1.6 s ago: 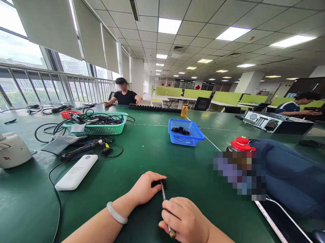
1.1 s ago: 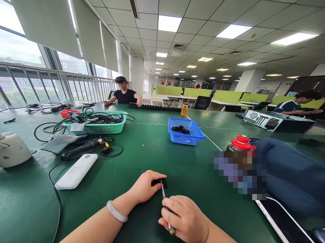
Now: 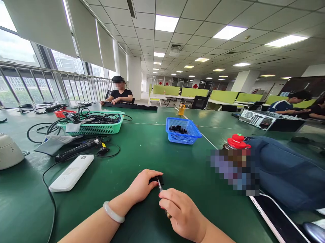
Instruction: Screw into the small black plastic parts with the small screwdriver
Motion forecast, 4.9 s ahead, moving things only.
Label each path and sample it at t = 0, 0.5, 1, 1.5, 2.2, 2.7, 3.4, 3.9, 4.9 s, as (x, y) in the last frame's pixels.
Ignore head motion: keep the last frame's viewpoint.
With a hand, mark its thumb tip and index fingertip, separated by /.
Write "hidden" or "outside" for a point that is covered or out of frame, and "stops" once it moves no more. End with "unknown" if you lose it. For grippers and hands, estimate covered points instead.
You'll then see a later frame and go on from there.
small screwdriver: (163, 196) (167, 192) (175, 177) (168, 187) (175, 178) (174, 175) (178, 176) (161, 201) (178, 175)
right hand: (170, 203)/(159, 206) (176, 200)/(165, 197) (181, 176)/(179, 169) (170, 191)/(167, 190) (178, 178)/(176, 178) (177, 173)/(176, 171) (183, 174)/(178, 174) (161, 210)/(158, 209) (181, 172)/(179, 170)

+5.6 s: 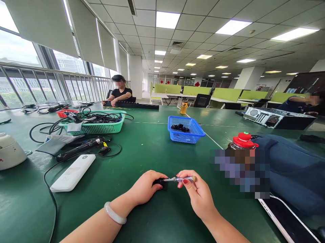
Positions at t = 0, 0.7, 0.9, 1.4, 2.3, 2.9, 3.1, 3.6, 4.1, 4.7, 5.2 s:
small screwdriver: (180, 180) (180, 178) (180, 179) (179, 183) (179, 183) (165, 208) (162, 203) (159, 208) (165, 200) (162, 204) (169, 186)
left hand: (161, 187)/(168, 179) (162, 187)/(168, 179) (161, 187)/(168, 179) (162, 187)/(167, 178) (161, 187)/(166, 176) (159, 188)/(167, 177) (159, 188)/(166, 177) (159, 187)/(166, 176) (160, 187)/(166, 175) (158, 186)/(166, 175) (159, 187)/(164, 168)
right hand: (185, 178)/(180, 179) (183, 178)/(179, 177) (184, 178)/(179, 179) (182, 183)/(178, 184) (184, 184)/(178, 183) (171, 216)/(160, 221) (167, 220)/(159, 222) (158, 225)/(159, 228) (170, 213)/(156, 210) (166, 223)/(158, 228) (177, 197)/(165, 202)

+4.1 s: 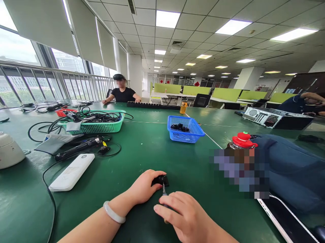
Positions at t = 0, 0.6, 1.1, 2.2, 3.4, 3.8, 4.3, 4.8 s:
small screwdriver: (165, 199) (162, 203) (169, 185) (174, 188) (178, 183) (182, 177) (175, 178) (183, 180)
left hand: (159, 186)/(166, 175) (158, 186)/(166, 175) (159, 187)/(163, 167) (161, 189)/(167, 176) (165, 187)/(172, 180) (153, 175)/(159, 168) (165, 182)/(163, 171) (166, 185)/(165, 167)
right hand: (170, 212)/(155, 209) (166, 222)/(157, 227) (176, 197)/(164, 201) (178, 192)/(171, 188) (180, 185)/(176, 181) (183, 179)/(179, 176) (176, 180)/(171, 178) (184, 181)/(179, 179)

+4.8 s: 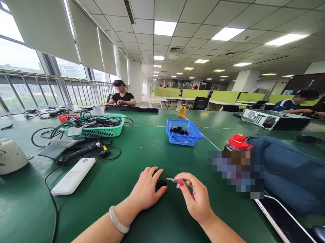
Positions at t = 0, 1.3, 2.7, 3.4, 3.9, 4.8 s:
small screwdriver: (179, 182) (186, 182) stops
small black plastic housing: (161, 185) (146, 176) hidden hidden hidden hidden
left hand: (165, 187)/(163, 170) (144, 177)/(150, 174) (106, 165)/(110, 159) (101, 167)/(110, 154) (95, 163)/(102, 153) (101, 163)/(99, 159)
right hand: (181, 182)/(176, 181) (188, 181)/(183, 181) stops

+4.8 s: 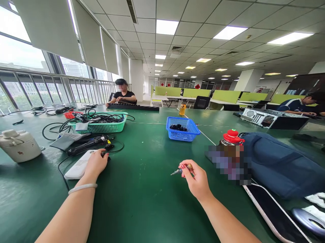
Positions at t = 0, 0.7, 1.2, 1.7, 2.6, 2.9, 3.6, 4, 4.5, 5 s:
small black plastic housing: hidden hidden (107, 160) (108, 159) (110, 156) (110, 156) (110, 159) (158, 168) (161, 173) (160, 171)
right hand: (182, 166)/(180, 167) (182, 166)/(180, 168) (182, 166)/(180, 168) (181, 167)/(179, 168) (182, 167)/(179, 169) (182, 167)/(179, 169) (182, 166)/(180, 168) (179, 169)/(176, 166) (179, 171)/(177, 167) (176, 172)/(173, 169)

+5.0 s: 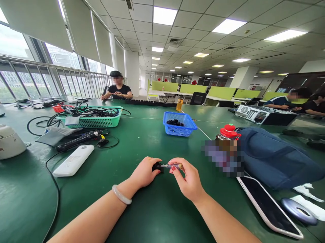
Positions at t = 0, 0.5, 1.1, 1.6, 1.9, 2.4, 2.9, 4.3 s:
small screwdriver: (172, 166) (173, 166) (171, 169) (165, 176) (164, 177) (158, 185) stops
right hand: (174, 167)/(170, 164) (175, 167)/(171, 165) (172, 171)/(168, 169) (167, 182)/(160, 182) (166, 182)/(159, 183) (154, 196)/(155, 197) (150, 201)/(154, 200) (150, 199)/(151, 196)

